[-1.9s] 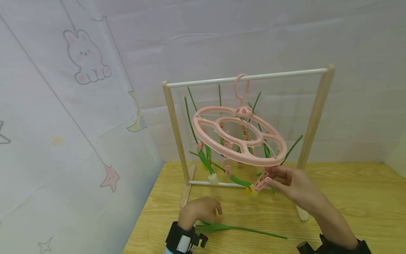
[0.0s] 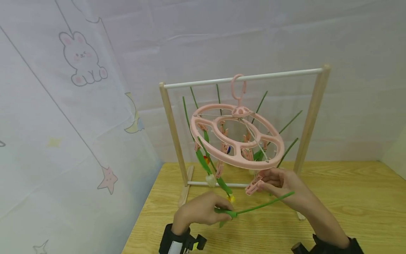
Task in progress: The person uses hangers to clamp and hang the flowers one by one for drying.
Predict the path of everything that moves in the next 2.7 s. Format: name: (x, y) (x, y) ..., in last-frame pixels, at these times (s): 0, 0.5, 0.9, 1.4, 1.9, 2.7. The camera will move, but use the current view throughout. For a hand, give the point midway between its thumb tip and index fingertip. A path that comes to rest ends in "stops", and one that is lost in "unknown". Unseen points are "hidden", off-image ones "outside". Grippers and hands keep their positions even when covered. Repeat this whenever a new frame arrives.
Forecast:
light blue artificial tulip: (237, 213) (239, 188) (239, 187) (241, 187) (241, 188) (254, 178)
left hand: (238, 220) (242, 197) (243, 194) (246, 194) (248, 195) unknown

